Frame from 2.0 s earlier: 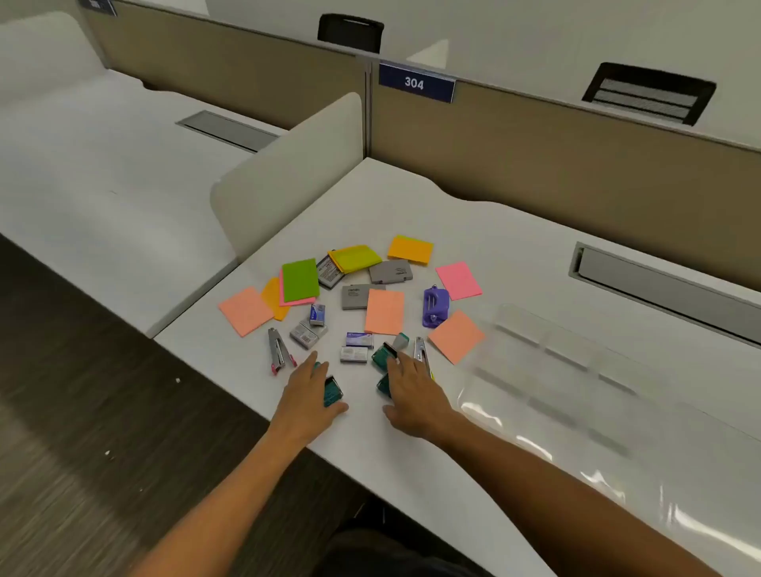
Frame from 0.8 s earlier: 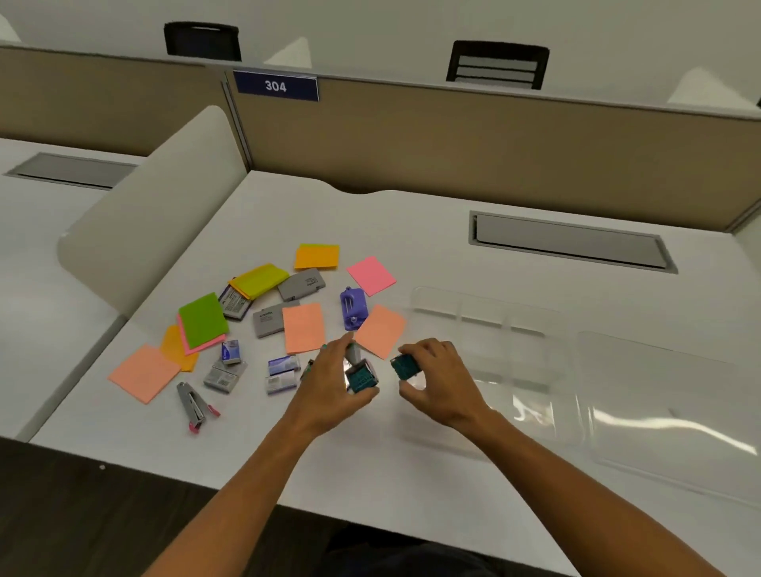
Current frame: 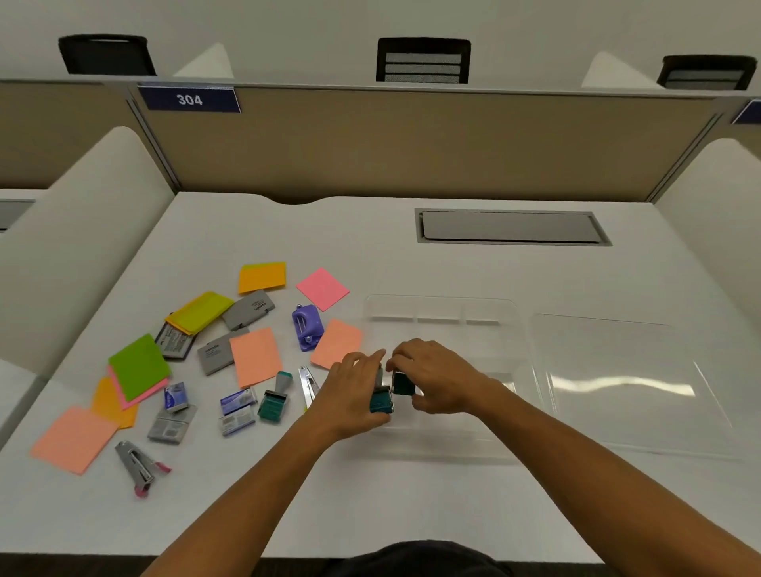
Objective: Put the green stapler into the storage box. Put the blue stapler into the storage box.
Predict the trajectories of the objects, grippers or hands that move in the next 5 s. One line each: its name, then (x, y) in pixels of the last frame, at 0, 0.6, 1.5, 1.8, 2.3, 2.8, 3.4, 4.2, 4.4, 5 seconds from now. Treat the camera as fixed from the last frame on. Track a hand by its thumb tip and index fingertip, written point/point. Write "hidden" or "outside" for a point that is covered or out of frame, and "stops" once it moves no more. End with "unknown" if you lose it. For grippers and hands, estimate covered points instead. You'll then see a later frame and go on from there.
teal stamp with gray handle: (403, 383) (398, 398) (402, 396) stops
teal stamp with gray handle: (274, 403) (274, 403) (274, 403) (274, 403) (273, 426) (287, 424) (364, 389) (373, 397) (370, 395) (381, 405)
small gray and white staple box: (237, 421) (237, 421) (237, 421) (237, 421) (244, 418) (263, 432) (289, 415) (314, 394) (312, 393) (332, 378)
left hand: (394, 412)/(383, 350) (391, 414)/(382, 352) (311, 410)/(278, 379) (271, 430)/(234, 398) (264, 441)/(248, 420) (277, 441)/(256, 407) (316, 424)/(287, 402) (340, 403)/(312, 379) (339, 401)/(310, 377) (356, 391)/(328, 360)
right hand: (412, 396)/(391, 365) (407, 407)/(385, 383) (334, 389)/(323, 368) (299, 416)/(282, 385) (271, 434)/(265, 412) (284, 436)/(272, 413) (356, 408)/(351, 372) (359, 404)/(367, 376) (355, 402)/(363, 372) (378, 411)/(370, 385)

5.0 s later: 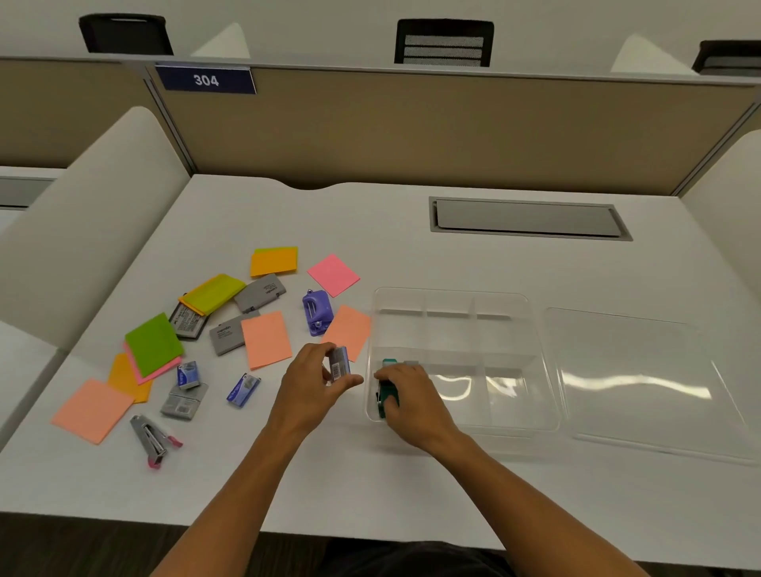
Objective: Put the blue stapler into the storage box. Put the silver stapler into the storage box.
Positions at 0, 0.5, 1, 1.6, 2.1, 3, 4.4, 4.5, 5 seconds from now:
small gray and white staple box: (340, 363) (427, 375) (449, 393) (438, 401) stops
small blue staple box: (243, 390) (243, 390) (243, 390) (243, 390) (243, 391) (245, 392) (375, 401) (400, 389) (463, 388)
small blue staple box: (188, 375) (188, 375) (188, 375) (188, 375) (188, 375) (199, 376) (350, 377) (369, 371) (437, 376)
left hand: (364, 376)/(336, 345) (447, 395)/(426, 361) (465, 414)/(443, 378) (430, 374)/(399, 334) (288, 384)/(255, 356) (202, 389)/(201, 364) (365, 384)/(346, 357) (383, 379)/(366, 352) (446, 388)/(442, 348)
right hand: (384, 397)/(378, 372) (470, 370)/(460, 353) (489, 374)/(481, 359) (435, 358)/(430, 339) (321, 374)/(315, 344) (252, 428)/(234, 390) (368, 415)/(367, 392) (392, 405)/(390, 378) (453, 401)/(459, 362)

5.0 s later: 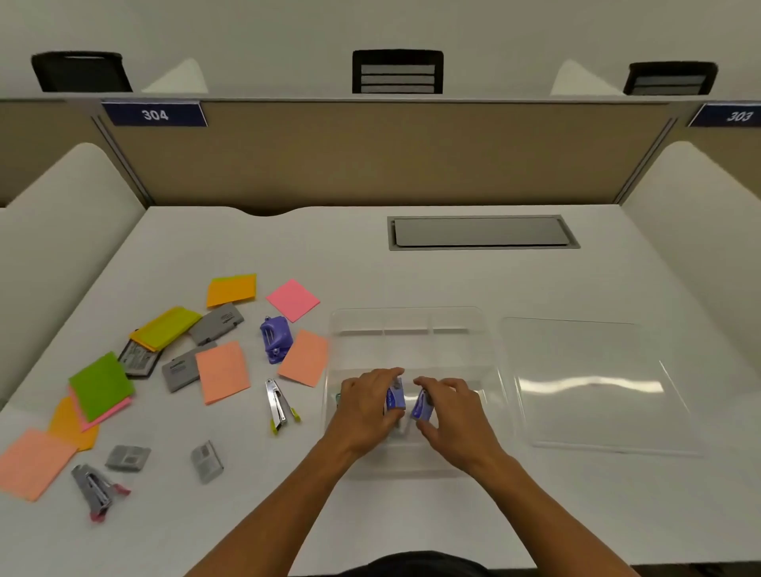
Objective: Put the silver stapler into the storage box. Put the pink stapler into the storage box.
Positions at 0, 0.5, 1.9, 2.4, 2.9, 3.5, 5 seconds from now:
small blue staple box: (422, 404) (420, 415) stops
small gray staple box: (128, 458) (128, 458) (128, 458) (145, 454) (182, 446) (273, 402) (407, 410)
small gray staple box: (207, 462) (207, 462) (207, 462) (210, 469) (228, 475) (326, 420) (424, 398)
left hand: (404, 406)/(398, 366) (413, 408)/(404, 372) (181, 451)/(157, 433) (151, 462)/(130, 442) (185, 453)/(173, 432) (287, 410)/(266, 382) (421, 421)/(408, 376)
right hand: (412, 419)/(417, 379) (406, 420)/(415, 379) (212, 479)/(200, 430) (211, 485)/(197, 453) (224, 494)/(220, 456) (319, 441)/(325, 393) (417, 410)/(426, 379)

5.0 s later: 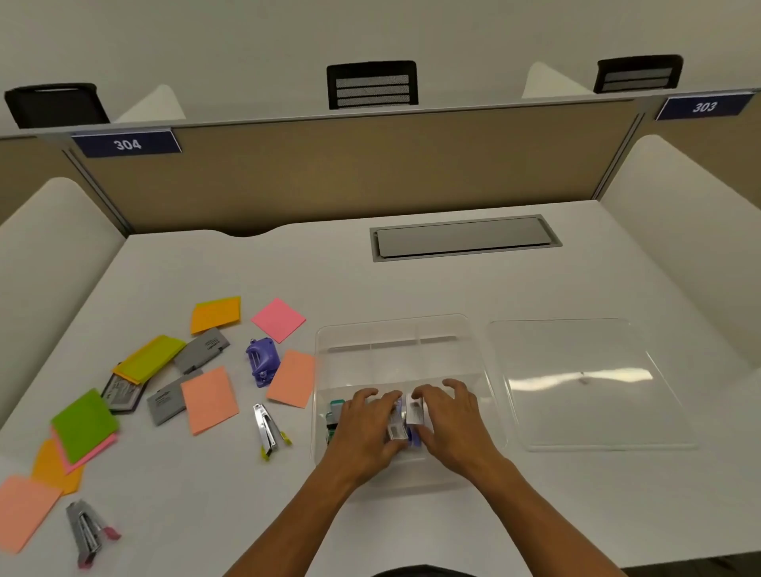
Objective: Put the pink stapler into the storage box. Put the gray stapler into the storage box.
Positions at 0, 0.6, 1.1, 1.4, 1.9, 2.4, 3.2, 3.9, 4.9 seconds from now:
gray stapler with pink ends: (88, 532) (88, 532) (88, 532) (88, 532) (88, 532) (106, 509) (214, 458) (365, 384) (422, 389)
silver stapler with yellow ends: (269, 431) (269, 431) (269, 431) (269, 431) (269, 431) (255, 430) (263, 504) (441, 398) (445, 414)
left hand: (412, 436)/(397, 390) (405, 434)/(388, 396) (331, 426)/(313, 397) (253, 450)/(226, 427) (162, 489)/(90, 498) (140, 512)/(110, 501) (221, 465)/(198, 446) (372, 395)/(366, 368) (433, 398)/(426, 374)
right hand: (407, 425)/(415, 391) (401, 414)/(410, 382) (339, 414)/(342, 379) (269, 456)/(260, 407) (247, 476)/(243, 410) (271, 478)/(242, 450) (268, 538)/(260, 472) (427, 429)/(433, 397) (450, 430)/(445, 403)

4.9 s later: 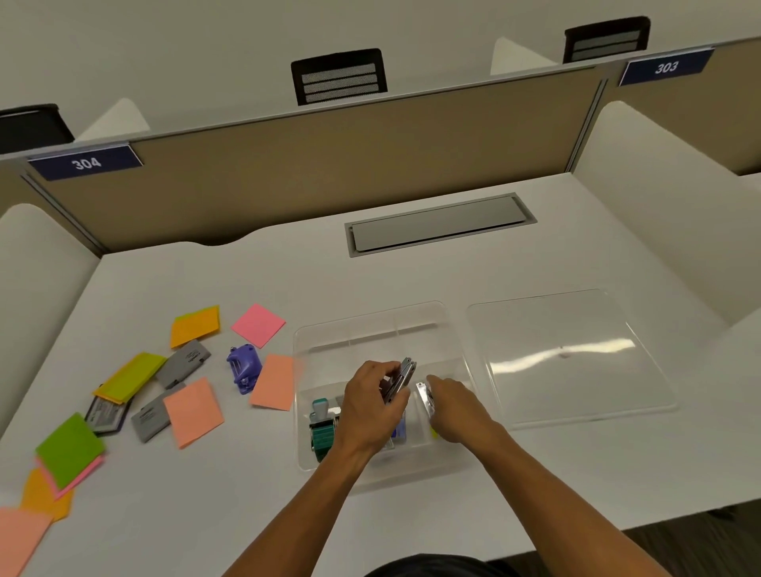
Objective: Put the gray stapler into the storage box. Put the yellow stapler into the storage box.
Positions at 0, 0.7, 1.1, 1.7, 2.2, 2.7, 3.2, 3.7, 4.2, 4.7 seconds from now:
gray stapler with pink ends: (400, 379) (445, 388) (462, 411) (452, 398) stops
left hand: (409, 387)/(402, 364) (454, 387)/(438, 371) (466, 380)/(447, 361) (408, 373)/(397, 353) (299, 394)/(283, 376) (217, 434)/(196, 419) (160, 436)/(136, 422) (143, 418)/(108, 407) (127, 412)/(93, 410) (120, 429)/(74, 428)
right hand: (433, 417)/(427, 391) (468, 366)/(462, 350) (470, 369)/(466, 355) (415, 367)/(414, 345) (319, 389)/(319, 363) (242, 421)/(245, 389) (215, 420)/(219, 384) (193, 393)/(191, 366) (202, 376)/(172, 354) (203, 372)/(198, 352)

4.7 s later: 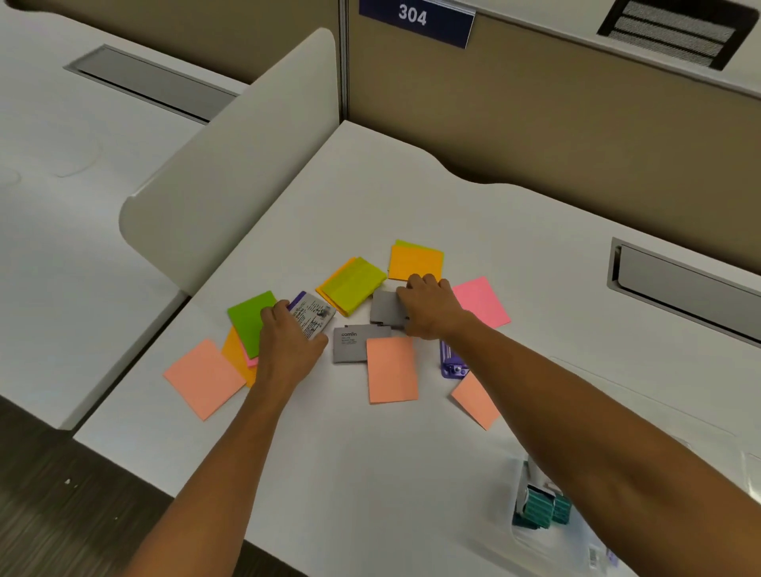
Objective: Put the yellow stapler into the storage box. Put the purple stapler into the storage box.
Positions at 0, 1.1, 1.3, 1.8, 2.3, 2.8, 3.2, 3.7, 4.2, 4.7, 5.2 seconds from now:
ink pad with printed label and blue edge: (310, 315) (430, 355) (488, 377) (574, 398) (574, 398) (566, 404) (570, 418) (535, 418) hidden hidden hidden
gray ink pad case: (392, 308) (526, 341) (576, 370) (652, 421) (662, 434) (666, 437) (646, 427) (589, 421) (560, 406) (555, 404) (568, 423)
left hand: (324, 336)/(286, 308) (448, 377)/(405, 336) (507, 403)/(464, 353) (596, 428)/(552, 381) (596, 425)/(553, 385) (597, 436)/(548, 397) (568, 423)/(552, 401) (524, 431)/(513, 394) (532, 421)/(522, 390) (533, 422)/(518, 390) (434, 386)/(421, 363)
right hand: (409, 323)/(410, 297) (515, 372)/(542, 339) (559, 398)/(587, 365) (629, 445)/(666, 418) (641, 457)/(663, 426) (645, 456)/(657, 423) (615, 440)/(633, 418) (560, 429)/(588, 400) (550, 417)/(548, 413) (528, 416)/(551, 399) (477, 398)/(488, 360)

